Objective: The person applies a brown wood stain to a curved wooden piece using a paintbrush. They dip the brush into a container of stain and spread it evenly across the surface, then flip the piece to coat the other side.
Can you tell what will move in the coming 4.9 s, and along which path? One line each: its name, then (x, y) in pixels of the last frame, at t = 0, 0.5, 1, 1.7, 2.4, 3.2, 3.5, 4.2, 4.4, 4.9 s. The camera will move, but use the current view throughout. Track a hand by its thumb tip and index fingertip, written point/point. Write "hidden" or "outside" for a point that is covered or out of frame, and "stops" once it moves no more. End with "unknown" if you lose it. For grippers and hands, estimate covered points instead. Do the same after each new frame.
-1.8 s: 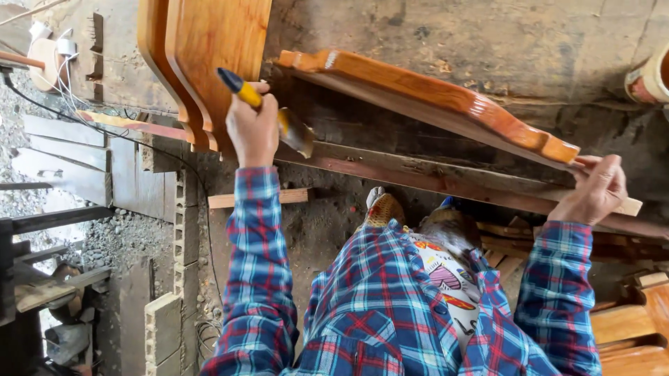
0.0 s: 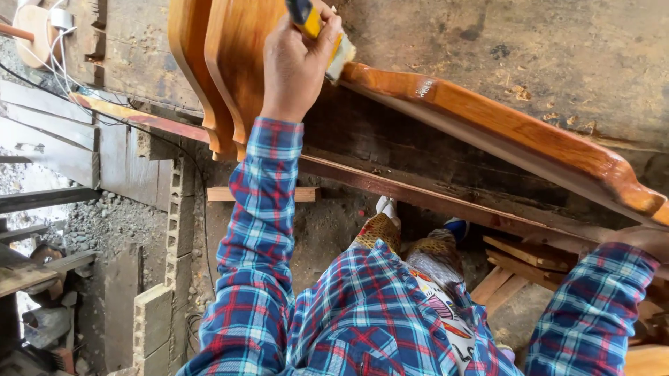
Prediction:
paintbrush with yellow and black handle: (326, 37) (306, 78) (320, 96) (329, 89) (307, 163) (312, 179) (309, 179) (312, 175) (316, 169) (319, 152)
curved wooden panel: hidden hidden (497, 140) (516, 113) (484, 135) (471, 172) (473, 174) (478, 173) (480, 172) (488, 164)
left hand: (333, 17)/(331, 23) (306, 53)/(308, 55) (325, 79)/(334, 66) (332, 72)/(340, 64) (308, 150)/(303, 158) (314, 165)/(304, 174) (315, 160)/(309, 170) (320, 154)/(312, 164) (323, 148)/(317, 158) (328, 132)/(321, 137)

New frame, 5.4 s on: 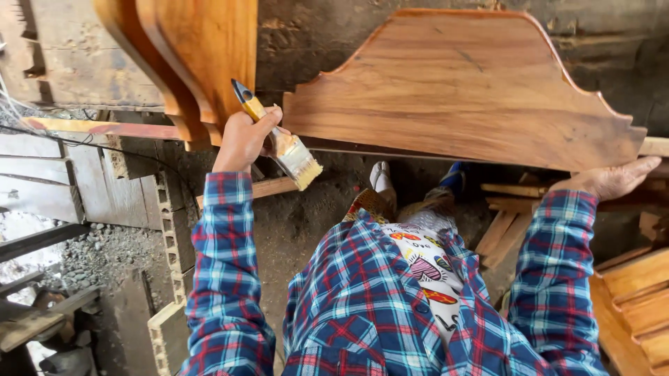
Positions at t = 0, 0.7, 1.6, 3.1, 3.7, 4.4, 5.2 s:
paintbrush with yellow and black handle: (277, 136) (308, 68) (331, 69) (364, 93) (282, 105) (300, 99) (278, 115)
curved wooden panel: (462, 94) (468, 97) (459, 103) (457, 98) (455, 98) (451, 100) (446, 99)
left hand: (278, 110)/(282, 113) (301, 52)/(301, 57) (324, 57)/(322, 64) (368, 83)/(366, 91) (296, 90)/(298, 95) (302, 79)/(300, 89) (279, 97)/(280, 108)
right hand: (654, 162)/(661, 157) (648, 155)/(620, 157) (645, 160)/(593, 146) (640, 157)/(614, 141) (640, 160)/(603, 139) (641, 161)/(586, 146) (643, 159)/(582, 142)

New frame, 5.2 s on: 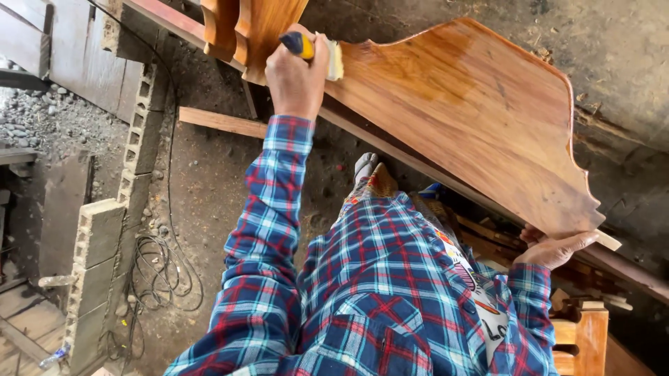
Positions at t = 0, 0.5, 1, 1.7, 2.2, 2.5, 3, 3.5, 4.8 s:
paintbrush with yellow and black handle: (315, 53) (466, 137) (390, 99) (339, 60) (437, 141) (302, 83) (432, 144) (323, 76) (337, 48)
left hand: (323, 36)/(319, 47) (473, 134)/(475, 137) (400, 105)/(396, 109) (353, 59)/(351, 64) (451, 147)/(452, 141) (315, 74)/(310, 87) (442, 149)/(441, 146) (334, 74)/(332, 81) (339, 34)/(341, 41)
right hand: (595, 238)/(554, 206) (597, 236)/(561, 214) (586, 219)/(567, 216) (584, 218)/(568, 220) (584, 217)/(568, 221) (584, 216)/(569, 217) stops

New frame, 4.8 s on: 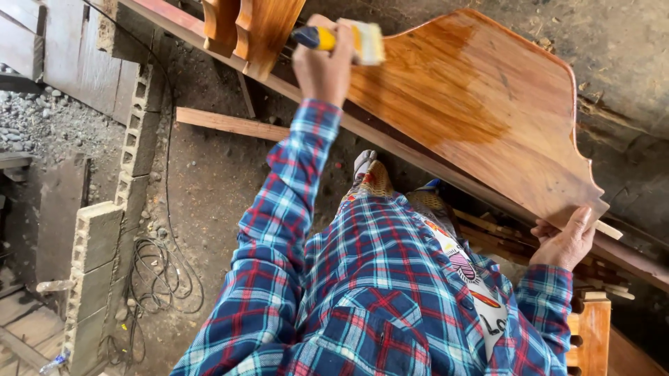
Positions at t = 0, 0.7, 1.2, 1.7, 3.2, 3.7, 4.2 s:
paintbrush with yellow and black handle: (341, 41) (292, 42) (523, 70) (335, 30) (491, 31) (622, 103) (458, 14)
left hand: (344, 27)/(345, 34) (293, 28)/(293, 34) (523, 75)/(515, 72) (344, 15)/(337, 24) (510, 26)/(507, 19) (619, 117)/(622, 106) outside/(450, 16)
right hand: (588, 208)/(578, 207) (582, 209)/(571, 213) (582, 210)/(567, 214) (576, 210)/(564, 212) (571, 212)/(562, 214) (570, 210)/(561, 213) (566, 211)/(559, 207)

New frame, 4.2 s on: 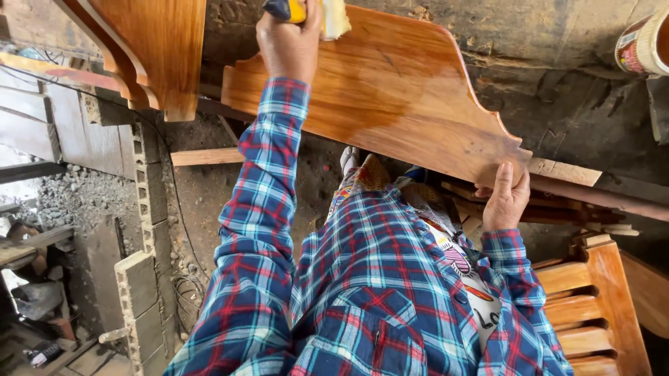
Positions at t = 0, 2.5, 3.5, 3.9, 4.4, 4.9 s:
paintbrush with yellow and black handle: (310, 13) (240, 43) (358, 47) (213, 84) (284, 122) (366, 122)
left hand: outside/(307, 16) (250, 40)/(244, 45) (367, 43)/(367, 53) (222, 71)/(224, 74) (301, 123)/(299, 126) (368, 120)/(363, 117)

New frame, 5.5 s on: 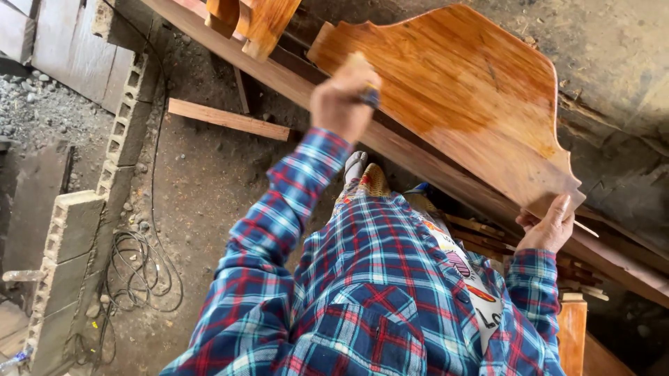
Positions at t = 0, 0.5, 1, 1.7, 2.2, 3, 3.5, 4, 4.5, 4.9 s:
paintbrush with yellow and black handle: (364, 81) (378, 86) (457, 109) (345, 4) (414, 14) (451, 53) (590, 114) (409, 13) (409, 23) (271, 44)
curved wooden panel: (458, 96) (453, 94) (454, 91) (450, 95) (449, 99) (451, 98) (454, 98) (454, 105) (452, 104) (448, 105)
left hand: (371, 73)/(377, 88) (386, 76)/(381, 81) (463, 107)/(453, 118) outside/(344, 10) outside (464, 58)/(459, 53) (605, 112)/(587, 117) outside/(405, 7) (412, 9)/(399, 21) (262, 27)/(262, 33)
right hand: (567, 196)/(555, 201) (564, 196)/(551, 202) (564, 195)/(550, 200) (562, 198)/(549, 200) (555, 200)/(545, 201) (552, 200)/(539, 194) (562, 207)/(542, 207) stops

